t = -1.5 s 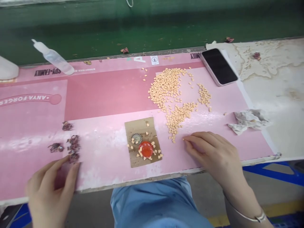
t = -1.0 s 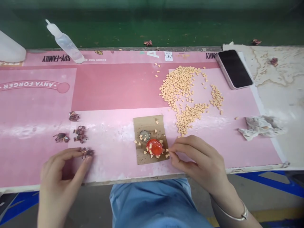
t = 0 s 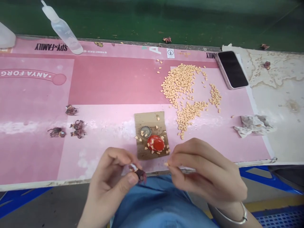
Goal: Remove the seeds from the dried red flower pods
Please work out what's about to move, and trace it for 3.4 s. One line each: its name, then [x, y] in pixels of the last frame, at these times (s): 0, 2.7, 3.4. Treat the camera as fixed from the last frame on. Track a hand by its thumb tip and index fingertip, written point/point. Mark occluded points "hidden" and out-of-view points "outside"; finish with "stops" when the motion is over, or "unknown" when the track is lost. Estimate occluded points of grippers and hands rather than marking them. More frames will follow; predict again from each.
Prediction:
small dark red pod-like piece: [138, 173] [145, 33] [145, 33]
small dark red pod-like piece: [78, 132] [78, 132] [87, 142]
tiny beige seed-like piece: hidden [186, 132] [165, 144]
right hand: [171, 156]/[166, 167] [191, 131]/[187, 134] [171, 140]/[168, 148]

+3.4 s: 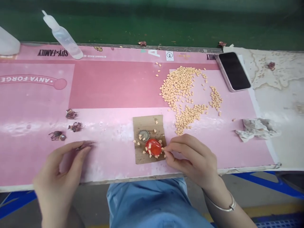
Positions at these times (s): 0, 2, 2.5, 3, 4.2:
small dark red pod-like piece: [87, 145] [124, 49] [220, 38] stops
small dark red pod-like piece: [75, 127] [75, 127] [75, 127] [75, 127] [116, 154]
tiny beige seed-like piece: hidden hidden hidden [187, 136] [167, 149]
left hand: [84, 147]/[79, 142] [121, 44]/[105, 40] [123, 44]/[114, 37] [60, 109]/[56, 103] [117, 152]/[122, 153]
right hand: [169, 145]/[165, 153] [199, 128]/[192, 128] [196, 124]/[188, 129] [190, 135]/[189, 138] [173, 145]/[169, 155]

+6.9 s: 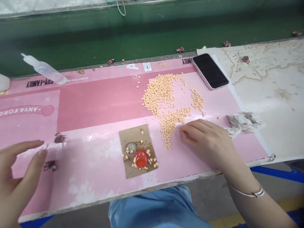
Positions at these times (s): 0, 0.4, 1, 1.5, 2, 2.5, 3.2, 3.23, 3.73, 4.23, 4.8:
tiny beige seed-like piece: hidden [179, 134] [208, 137] [204, 133] [203, 132] [204, 133] [203, 133] [203, 133] [204, 133] [202, 135] [206, 134]
right hand: [185, 127]/[183, 135] [183, 131]/[181, 136] [212, 137]/[211, 141] [208, 133]/[206, 136] [207, 132]/[205, 135] [208, 132]/[205, 135] [208, 132]/[205, 136] [208, 132]/[205, 136] [209, 132]/[207, 136] [207, 133]/[207, 137] [211, 131]/[211, 137]

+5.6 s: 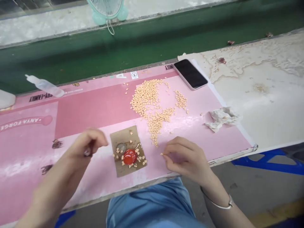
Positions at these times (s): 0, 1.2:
small dark red pod-like piece: [88, 152] [89, 188]
tiny beige seed-like piece: [161, 154] [132, 161]
left hand: [91, 151]/[98, 151] [88, 184]/[87, 184]
right hand: [167, 150]/[164, 156] [137, 156]/[131, 167]

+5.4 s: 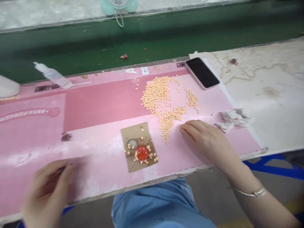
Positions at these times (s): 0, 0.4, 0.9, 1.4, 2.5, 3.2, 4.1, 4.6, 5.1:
small dark red pod-like piece: [64, 168] [109, 194] [100, 183] [92, 174] [126, 185] hidden [110, 57] stops
tiny beige seed-like piece: hidden [144, 183] [137, 179] [148, 154] [139, 184] hidden hidden hidden hidden
left hand: [77, 167]/[70, 163] [124, 183]/[131, 183] [130, 178]/[138, 183] [102, 174]/[103, 154] [130, 183]/[132, 179] [125, 172]/[133, 169] unknown
right hand: [184, 129]/[181, 133] [151, 170]/[146, 176] [142, 172]/[135, 183] [153, 150]/[149, 158] [141, 177]/[136, 186] [153, 166]/[138, 161] [186, 123]/[180, 127] [180, 123]/[175, 126] [178, 123]/[176, 128]

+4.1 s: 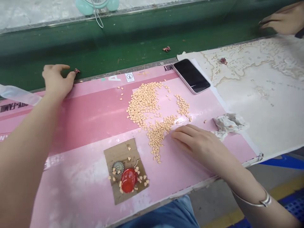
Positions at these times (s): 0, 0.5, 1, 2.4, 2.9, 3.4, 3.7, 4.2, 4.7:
small dark red pod-like piece: [37, 170] [37, 170] hidden outside outside [48, 166] [72, 69] [72, 72] [72, 72]
tiny beige seed-like piece: hidden hidden hidden [124, 223] [116, 221] [88, 144] hidden hidden hidden
right hand: [177, 135]/[171, 139] [171, 136]/[167, 139] [169, 139]/[168, 142] [129, 205]/[123, 220] [123, 227]/[112, 223] [175, 154]/[161, 152] [179, 142]/[172, 143] [182, 146]/[178, 146] [183, 144]/[177, 146]

